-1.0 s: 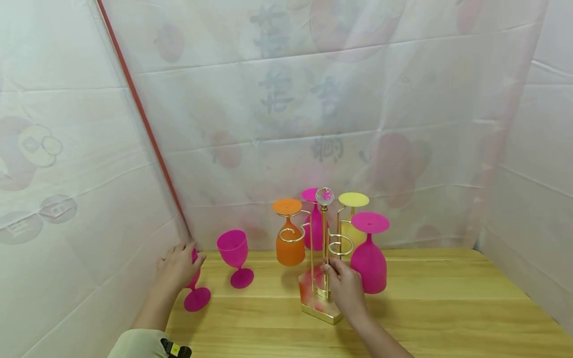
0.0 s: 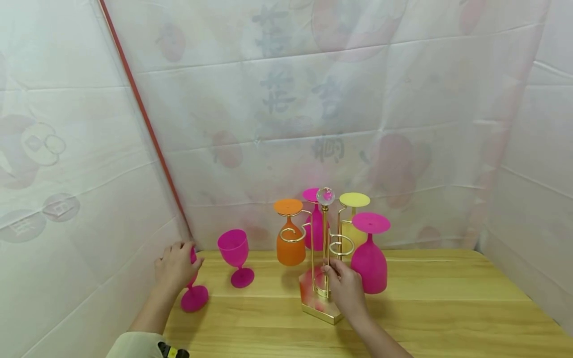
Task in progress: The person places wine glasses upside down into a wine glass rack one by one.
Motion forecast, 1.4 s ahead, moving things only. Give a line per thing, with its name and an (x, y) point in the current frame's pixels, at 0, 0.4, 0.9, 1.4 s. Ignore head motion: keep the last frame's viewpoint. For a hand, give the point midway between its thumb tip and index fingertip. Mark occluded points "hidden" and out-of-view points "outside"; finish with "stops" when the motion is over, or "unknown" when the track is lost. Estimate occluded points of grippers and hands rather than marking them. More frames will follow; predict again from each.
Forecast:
pink plastic wine glass: (190, 276) (189, 279) (199, 284) hidden
left hand: (198, 255) (198, 256) (210, 259) unknown

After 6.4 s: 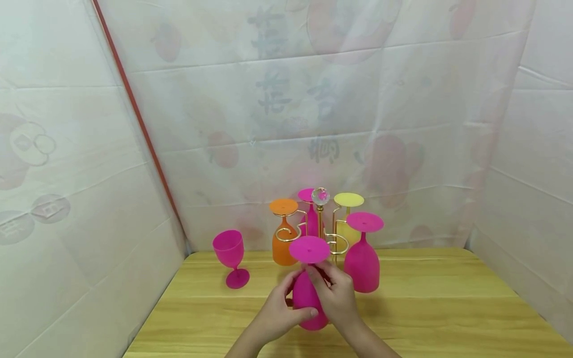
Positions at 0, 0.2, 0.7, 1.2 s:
right hand: (310, 269) (312, 268) (320, 260) unknown

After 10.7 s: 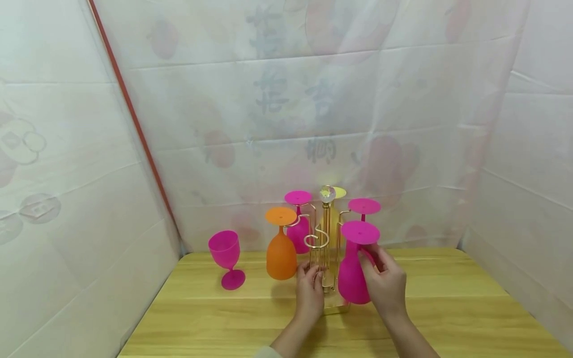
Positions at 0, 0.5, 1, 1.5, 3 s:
left hand: (329, 275) (329, 273) (327, 282) (287, 296) unknown

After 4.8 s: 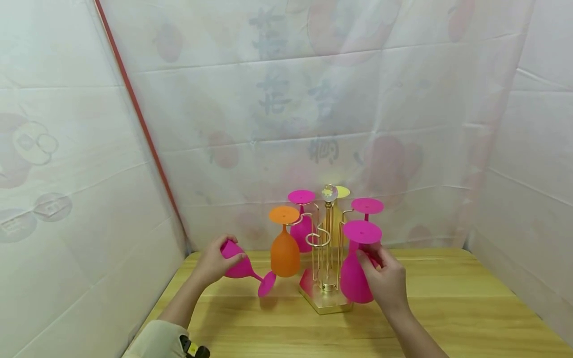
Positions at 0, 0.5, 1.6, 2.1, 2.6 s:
pink plastic wine glass: (242, 266) (249, 275) (271, 262) (288, 262) hidden
left hand: (243, 253) (248, 258) (249, 250) (265, 251) unknown
right hand: (365, 250) (366, 250) (385, 251) (379, 264) unknown

